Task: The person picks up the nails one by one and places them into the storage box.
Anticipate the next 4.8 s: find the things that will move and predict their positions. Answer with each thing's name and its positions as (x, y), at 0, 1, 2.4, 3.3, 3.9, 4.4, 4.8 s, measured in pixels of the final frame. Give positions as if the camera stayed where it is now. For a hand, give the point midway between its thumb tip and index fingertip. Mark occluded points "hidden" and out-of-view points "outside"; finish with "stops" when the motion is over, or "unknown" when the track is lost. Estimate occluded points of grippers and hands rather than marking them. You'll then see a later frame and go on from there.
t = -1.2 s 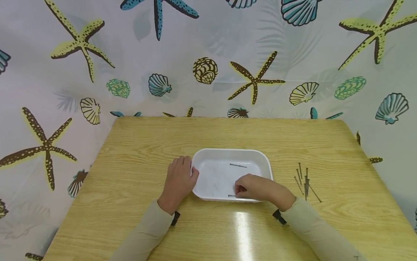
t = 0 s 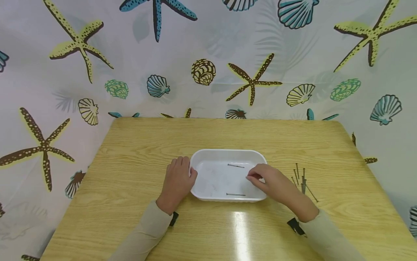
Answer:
dark metal nail: (295, 184) (295, 184) (293, 186) (293, 182) (287, 176) (281, 170) (273, 168)
right hand: (248, 177) (298, 175) (292, 185) (291, 181) (287, 177) (280, 171) (273, 169)

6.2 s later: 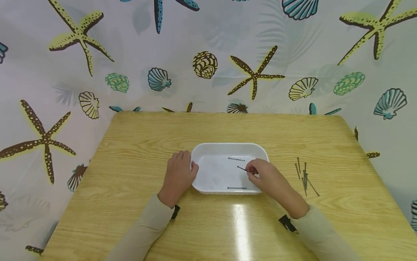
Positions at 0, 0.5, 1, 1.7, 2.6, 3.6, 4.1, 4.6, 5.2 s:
dark metal nail: (245, 170) (240, 171) (237, 172) (236, 175) stops
right hand: (247, 171) (242, 171) (240, 172) (238, 174) (238, 174) (250, 162) (280, 159) (296, 169) (303, 180)

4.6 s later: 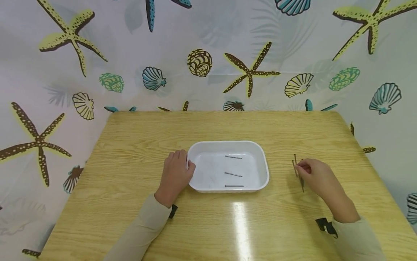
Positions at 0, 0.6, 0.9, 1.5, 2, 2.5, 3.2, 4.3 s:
dark metal nail: (303, 177) (303, 177) (303, 175) (302, 175) (302, 176) (303, 176) (301, 170) (286, 163)
right hand: (292, 165) (300, 176) (300, 178) (301, 177) (300, 178) (300, 178) (299, 170) (285, 164)

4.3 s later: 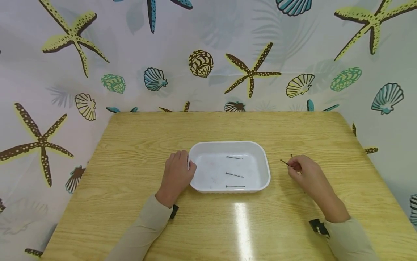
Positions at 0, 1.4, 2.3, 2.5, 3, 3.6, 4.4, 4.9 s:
dark metal nail: (287, 164) (251, 164) (236, 166) (235, 167) stops
right hand: (286, 165) (252, 165) (238, 166) (237, 167) (236, 168) (235, 168) (247, 162) (275, 163)

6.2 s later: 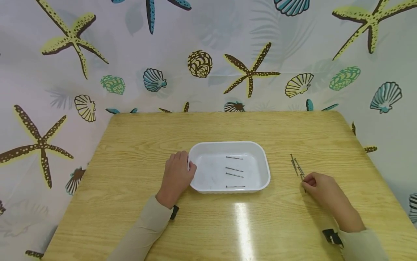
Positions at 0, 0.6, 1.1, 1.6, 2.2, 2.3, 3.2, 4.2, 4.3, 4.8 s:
dark metal nail: (303, 183) (301, 182) (301, 181) (301, 178) (294, 170) (293, 169) (279, 163) (254, 168) (252, 170) (242, 177)
right hand: (300, 181) (299, 182) (298, 181) (296, 178) (292, 170) (292, 170) (278, 164) (255, 169) (252, 170) (243, 176)

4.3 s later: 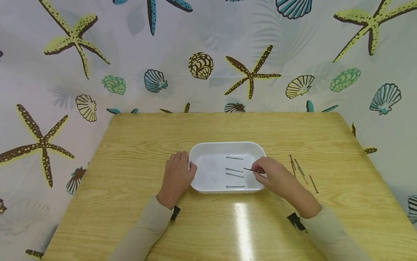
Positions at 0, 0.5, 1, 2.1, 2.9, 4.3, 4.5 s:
dark metal nail: (252, 170) (243, 177) (237, 178) (234, 180) stops
right hand: (253, 171) (244, 176) (238, 177) (236, 179) (235, 175) (301, 166) (305, 169)

